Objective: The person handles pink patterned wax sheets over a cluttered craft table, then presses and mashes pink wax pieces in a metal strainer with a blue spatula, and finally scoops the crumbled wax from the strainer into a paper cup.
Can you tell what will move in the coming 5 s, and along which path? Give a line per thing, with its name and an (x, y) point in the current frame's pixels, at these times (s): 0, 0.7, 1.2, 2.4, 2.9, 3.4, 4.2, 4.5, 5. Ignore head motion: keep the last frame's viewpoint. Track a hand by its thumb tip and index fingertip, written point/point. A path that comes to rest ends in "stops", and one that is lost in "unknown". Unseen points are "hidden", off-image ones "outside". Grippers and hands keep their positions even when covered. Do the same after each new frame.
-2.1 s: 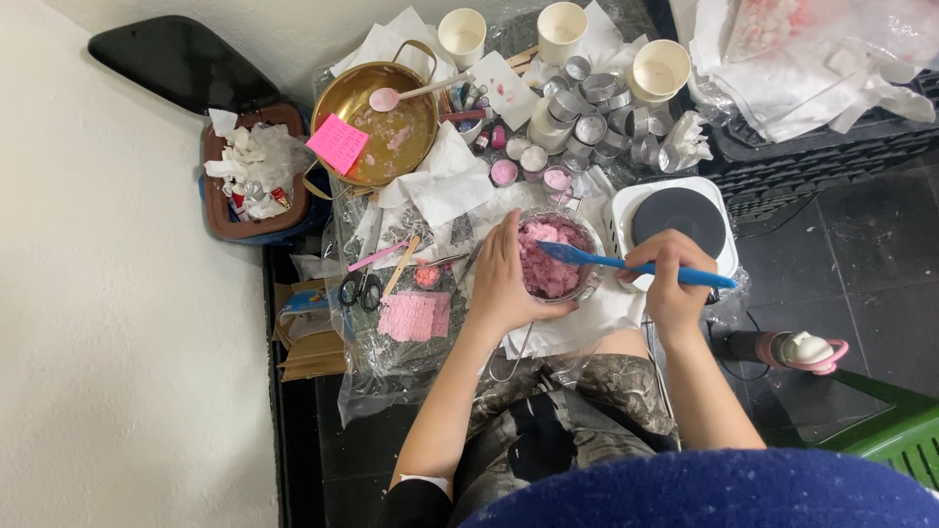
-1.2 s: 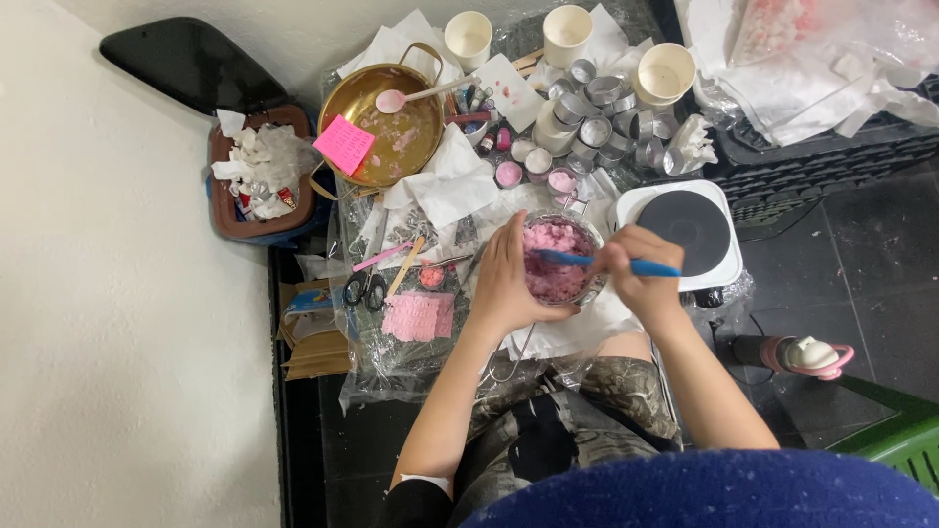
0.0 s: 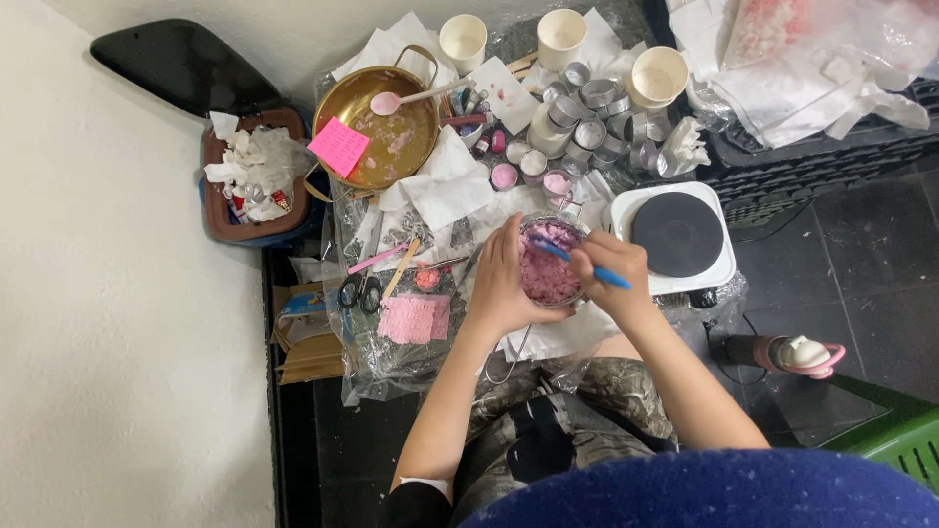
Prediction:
blue spatula: (580, 263) (578, 283) (578, 284) (597, 258) (620, 256) (619, 275) (632, 273) (584, 282) (585, 265)
right hand: (571, 248)/(579, 260) (568, 267)/(575, 280) (574, 264)/(574, 281) (572, 277)/(589, 261) (607, 243)/(599, 243) (606, 255)/(607, 272) (662, 256)/(635, 270) (575, 264)/(573, 277) (577, 245)/(581, 263)

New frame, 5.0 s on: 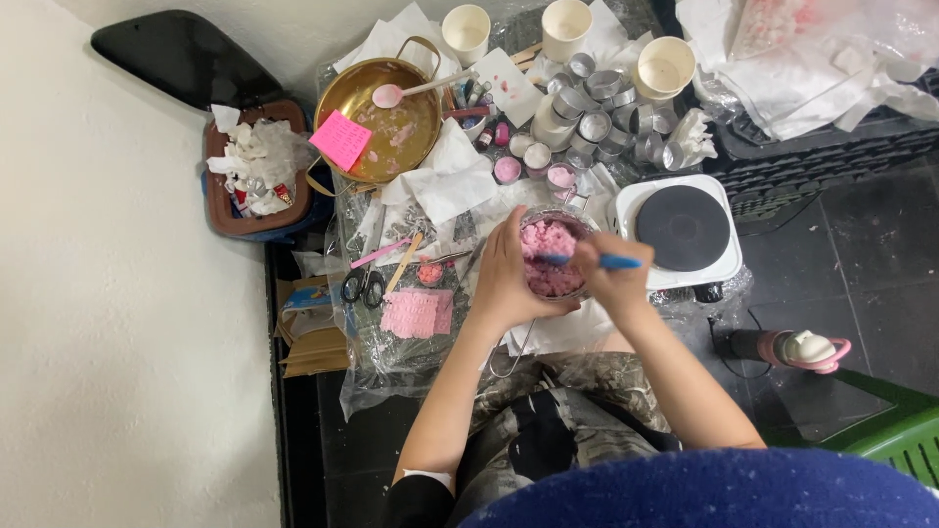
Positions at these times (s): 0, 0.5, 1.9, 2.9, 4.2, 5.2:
blue spatula: (587, 261) (600, 248) (581, 290) (608, 259) (601, 257) (624, 259)
right hand: (579, 240)/(583, 259) (610, 227)/(589, 249) (573, 275)/(570, 296) (593, 243)/(598, 269) (588, 237)/(587, 251) (621, 253)/(612, 262)

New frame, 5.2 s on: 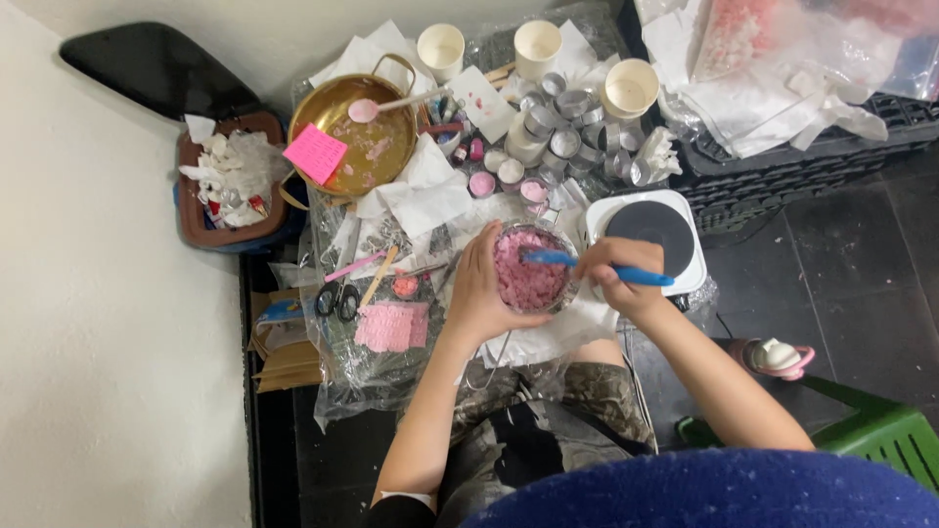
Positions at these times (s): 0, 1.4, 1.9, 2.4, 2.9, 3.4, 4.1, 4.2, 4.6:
blue spatula: (596, 268) (595, 279) (598, 296) (619, 280) (591, 283) (602, 261) (501, 336) (494, 323) (515, 248)
metal strainer with pink wax: (534, 268) (530, 271) (534, 267) (536, 271) (535, 269) (539, 272) (482, 279) (471, 276) (478, 263)
left hand: (545, 320)/(495, 223) (544, 321)/(492, 223) (546, 317)/(492, 223) (549, 321)/(494, 224) (550, 320)/(495, 223) (548, 322)/(497, 224) (490, 325)/(429, 238) (486, 327)/(425, 238) (498, 310)/(431, 224)
right hand: (592, 263)/(585, 271) (584, 248)/(575, 277) (610, 272)/(582, 293) (647, 257)/(608, 284) (595, 260)/(577, 293) (598, 232)/(586, 266) (482, 371)/(485, 352) (479, 351)/(481, 336) (501, 238)/(510, 246)

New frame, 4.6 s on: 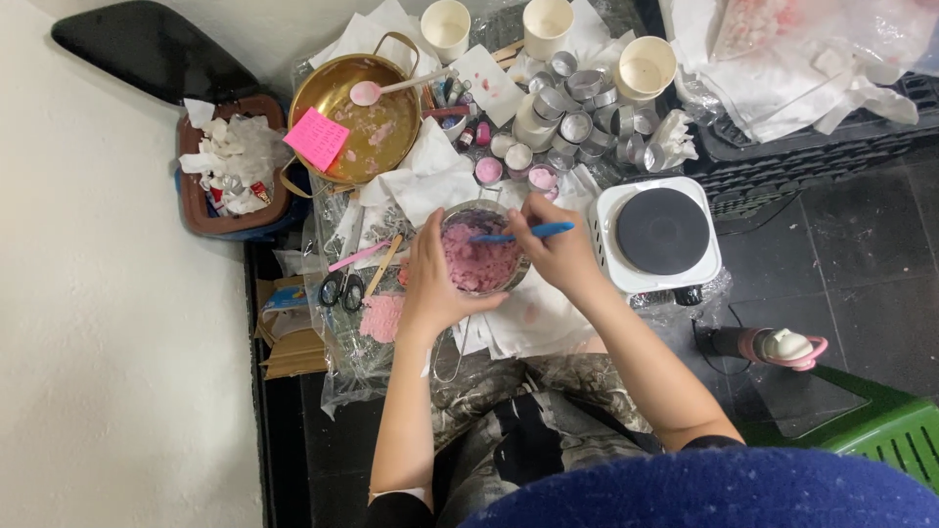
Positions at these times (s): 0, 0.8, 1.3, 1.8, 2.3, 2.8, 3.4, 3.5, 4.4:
blue spatula: (521, 235) (592, 250) (572, 265) (546, 286) (562, 269) (578, 260) (554, 264) (570, 272) (555, 260)
metal strainer with pink wax: (483, 249) (520, 262) (524, 263) (527, 260) stops
left hand: (503, 298)/(435, 210) (535, 310)/(474, 217) (539, 317)/(488, 214) stops
right hand: (507, 224)/(516, 233) (598, 218)/(582, 242) (562, 243)/(554, 264) (551, 260)/(545, 279) (559, 240)/(553, 263) (583, 231)/(567, 254) (549, 237)/(549, 258) (564, 240)/(555, 264) (553, 237)/(551, 252)

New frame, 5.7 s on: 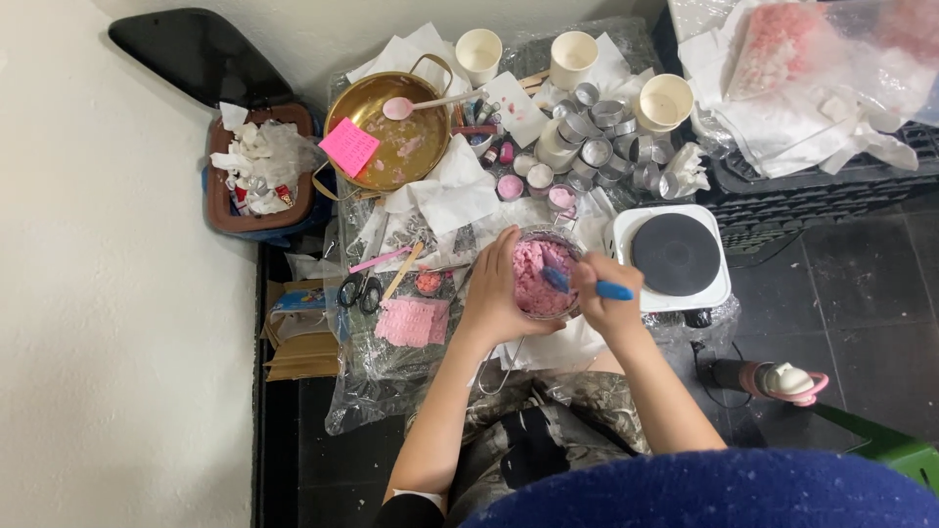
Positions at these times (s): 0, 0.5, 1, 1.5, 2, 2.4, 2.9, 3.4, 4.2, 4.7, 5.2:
blue spatula: (587, 285) (606, 286) (577, 302) (596, 302) (579, 308) (580, 301) (572, 300) (582, 291) (612, 284) (583, 272) (615, 272)
right hand: (579, 264)/(577, 281) (586, 270)/(587, 279) (559, 298)/(567, 300) (584, 290)/(582, 298) (573, 293)/(572, 308) (573, 281)/(573, 303) (568, 280)/(568, 301) (580, 273)/(576, 293) (608, 270)/(598, 275) (560, 290)/(570, 274) (600, 242)/(598, 265)

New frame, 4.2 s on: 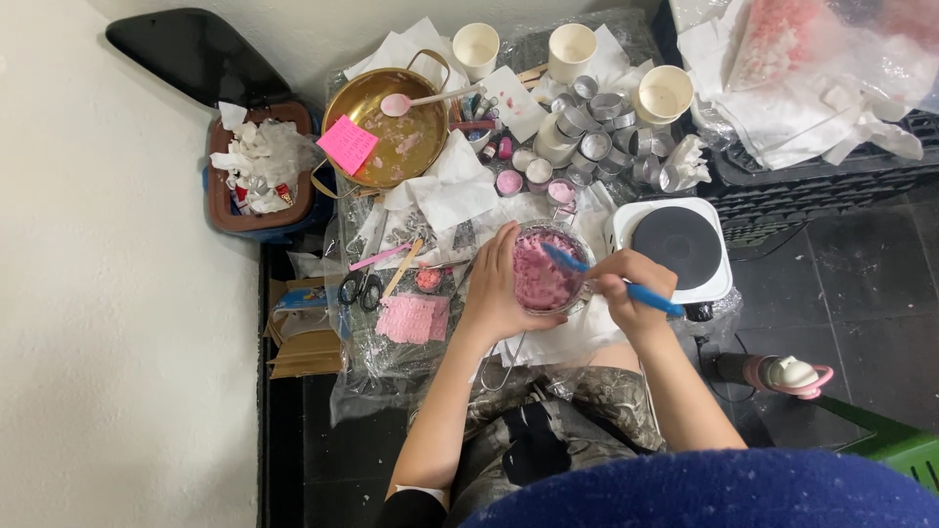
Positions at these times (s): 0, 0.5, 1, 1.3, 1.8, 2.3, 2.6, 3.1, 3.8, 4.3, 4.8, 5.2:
blue spatula: (610, 280) (581, 268) (614, 268) (626, 278) (590, 286) (605, 275) (568, 284) (594, 272) (563, 284) (574, 270) (569, 270) (583, 289)
right hand: (605, 266)/(596, 271) (557, 286)/(568, 270) (598, 238)/(596, 261) (628, 248)/(611, 273) (583, 262)/(573, 279) (608, 251)/(590, 275) (568, 255)/(557, 281) (596, 246)/(580, 274) (555, 259)/(552, 276) (570, 244)/(561, 263) (562, 237)/(558, 255) (582, 259)/(572, 281)

